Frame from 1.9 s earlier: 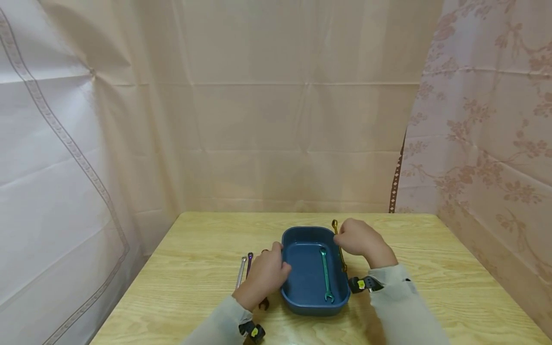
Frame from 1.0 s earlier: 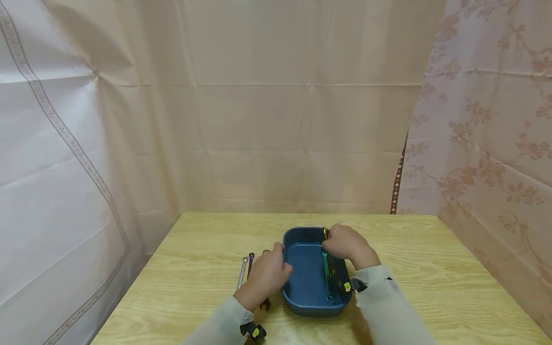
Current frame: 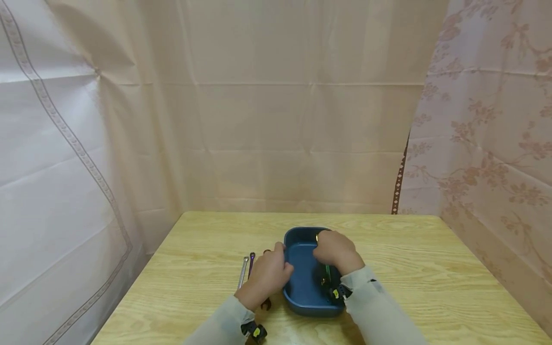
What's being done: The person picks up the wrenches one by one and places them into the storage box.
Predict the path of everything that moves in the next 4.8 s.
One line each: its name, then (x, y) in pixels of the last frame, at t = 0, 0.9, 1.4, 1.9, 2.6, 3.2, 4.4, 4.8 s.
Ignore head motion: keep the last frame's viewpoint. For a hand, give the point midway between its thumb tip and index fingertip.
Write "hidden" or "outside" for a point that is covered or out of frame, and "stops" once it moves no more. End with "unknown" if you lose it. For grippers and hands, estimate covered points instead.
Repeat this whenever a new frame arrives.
right hand: (321, 254) (316, 259) (315, 260) (315, 261) stops

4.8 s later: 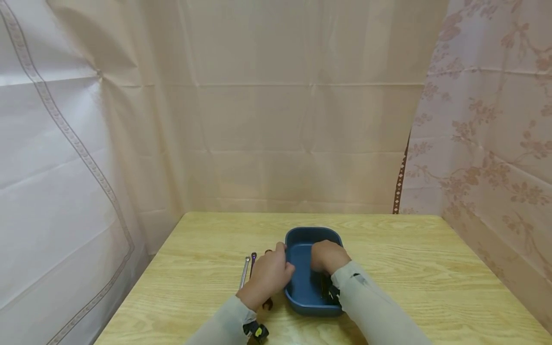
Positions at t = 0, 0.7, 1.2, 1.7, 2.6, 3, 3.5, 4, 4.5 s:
right hand: (318, 265) (317, 263) (313, 257) (315, 255) (334, 259) (342, 263) (347, 265) stops

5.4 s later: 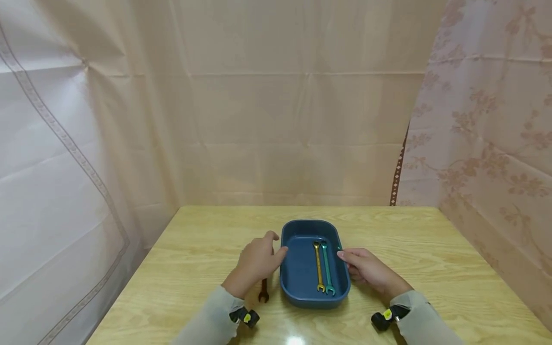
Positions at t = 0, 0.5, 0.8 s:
left hand: (283, 244) (260, 248) (250, 253)

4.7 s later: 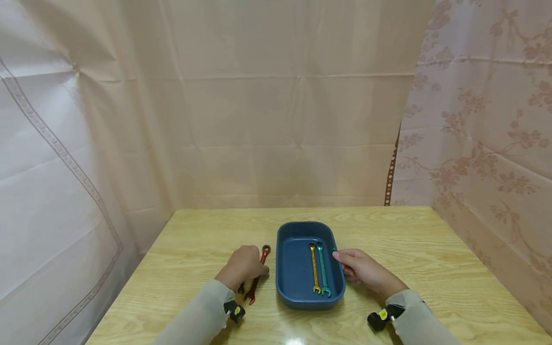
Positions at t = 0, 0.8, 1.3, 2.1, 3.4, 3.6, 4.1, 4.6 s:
red wrench: (258, 274) (258, 273) (258, 274) (258, 273) (257, 272) (258, 271) (257, 261) (261, 254)
left hand: (262, 271) (263, 272) (263, 272) (262, 269) (262, 268) (262, 266) (259, 257) (261, 248)

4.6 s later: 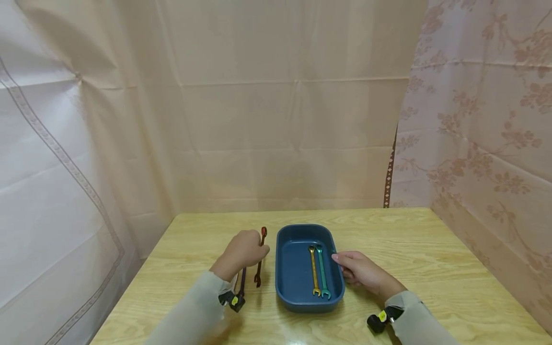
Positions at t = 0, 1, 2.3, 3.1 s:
red wrench: (260, 257) (272, 247) (296, 250) (301, 261)
left hand: (261, 251) (273, 241) (297, 244) (302, 246)

